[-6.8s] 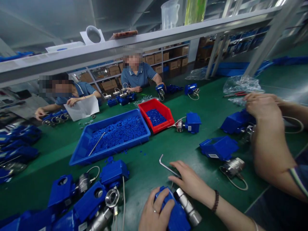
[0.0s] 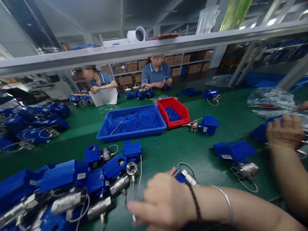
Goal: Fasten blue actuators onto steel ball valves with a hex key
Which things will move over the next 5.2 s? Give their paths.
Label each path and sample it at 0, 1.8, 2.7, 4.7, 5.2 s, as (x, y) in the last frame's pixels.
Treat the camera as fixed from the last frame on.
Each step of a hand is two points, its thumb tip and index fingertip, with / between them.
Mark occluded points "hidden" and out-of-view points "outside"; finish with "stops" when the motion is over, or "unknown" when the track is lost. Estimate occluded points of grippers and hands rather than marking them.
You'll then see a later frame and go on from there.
steel hex key: (156, 196) (180, 152) stops
blue actuator with steel valve: hidden (184, 194) (184, 200) (220, 145) (218, 144)
small blue plastic cap: hidden (156, 142) (178, 171) hidden hidden
right hand: (145, 187)/(147, 181) (157, 146)/(158, 145) (178, 175)/(173, 172) (220, 159)/(211, 150) (178, 176)/(170, 165)

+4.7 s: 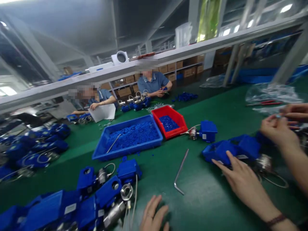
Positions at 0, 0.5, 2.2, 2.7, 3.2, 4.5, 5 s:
blue actuator with steel valve: (128, 171) (130, 172) hidden hidden (162, 209) (163, 222) (165, 219)
small blue plastic cap: hidden hidden hidden (123, 170) (145, 161) (159, 200) hidden
right hand: (225, 171)/(214, 160) (181, 196)/(171, 183) (152, 163)/(148, 162) (128, 170)/(123, 167) (146, 168)/(144, 167) (163, 196)/(158, 199) (176, 167)/(175, 168)

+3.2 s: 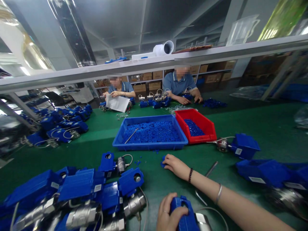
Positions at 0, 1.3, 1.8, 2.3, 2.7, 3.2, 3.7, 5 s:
steel hex key: (206, 176) (206, 176) (210, 176) (214, 194) (206, 192) (196, 179) (191, 180) hidden
blue actuator with steel valve: (184, 215) (183, 230) (185, 227) (187, 225) outside outside outside (188, 215)
small blue plastic cap: (164, 160) (188, 206) hidden hidden hidden hidden hidden hidden
left hand: (188, 226)/(185, 212) outside/(185, 214) unknown
right hand: (165, 167)/(162, 165) (192, 203)/(186, 204) (202, 175)/(200, 176) (211, 197)/(196, 196) (202, 204)/(192, 209) (203, 204)/(193, 209) (203, 202)/(190, 208) unknown

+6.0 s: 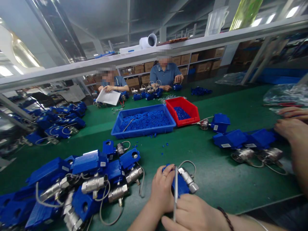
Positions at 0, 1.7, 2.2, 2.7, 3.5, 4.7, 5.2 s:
steel hex key: hidden (166, 149) (189, 149) (185, 158) (183, 156) (187, 165) (172, 169)
blue actuator with steel valve: (178, 183) hidden hidden hidden (177, 185) (179, 195) (182, 189)

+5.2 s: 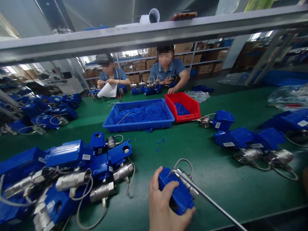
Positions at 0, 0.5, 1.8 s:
steel hex key: (166, 167) (138, 171) (136, 170)
blue actuator with steel valve: (176, 191) (175, 206) (179, 201)
left hand: (180, 208)/(178, 186) (183, 204)/(169, 184) (184, 202)/(176, 179)

